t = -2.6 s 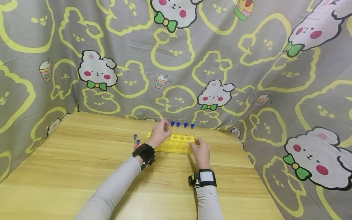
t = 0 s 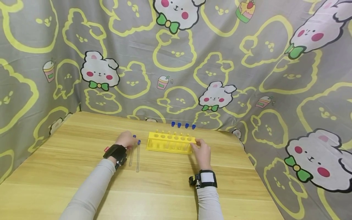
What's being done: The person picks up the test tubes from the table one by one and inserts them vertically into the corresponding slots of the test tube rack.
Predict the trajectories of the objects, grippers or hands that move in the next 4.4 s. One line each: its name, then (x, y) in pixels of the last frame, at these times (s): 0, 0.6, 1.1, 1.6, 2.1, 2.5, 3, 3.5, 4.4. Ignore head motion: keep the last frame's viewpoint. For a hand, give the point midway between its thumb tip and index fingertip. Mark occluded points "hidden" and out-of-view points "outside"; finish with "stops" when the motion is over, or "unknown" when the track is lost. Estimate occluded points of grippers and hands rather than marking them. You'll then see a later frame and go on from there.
clear test tube with blue cap: (132, 151) (131, 142) (135, 132) (146, 125) (160, 123) (164, 128) (165, 131) (165, 134) (165, 135)
left hand: (139, 144) (137, 134) (142, 122) (153, 116) (165, 115) (168, 119) (168, 124) (167, 127) (168, 128)

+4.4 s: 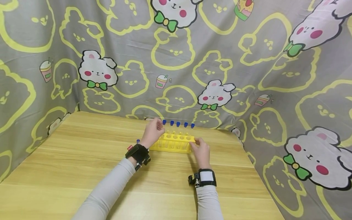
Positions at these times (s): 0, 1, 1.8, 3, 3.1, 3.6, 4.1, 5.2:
clear test tube with blue cap: (138, 142) (138, 142) (138, 157) (129, 152) (129, 150) (135, 134) (145, 125) (154, 136)
left hand: (166, 127) (143, 133) (140, 147) (137, 138) (137, 136) (143, 121) (153, 111) (158, 125)

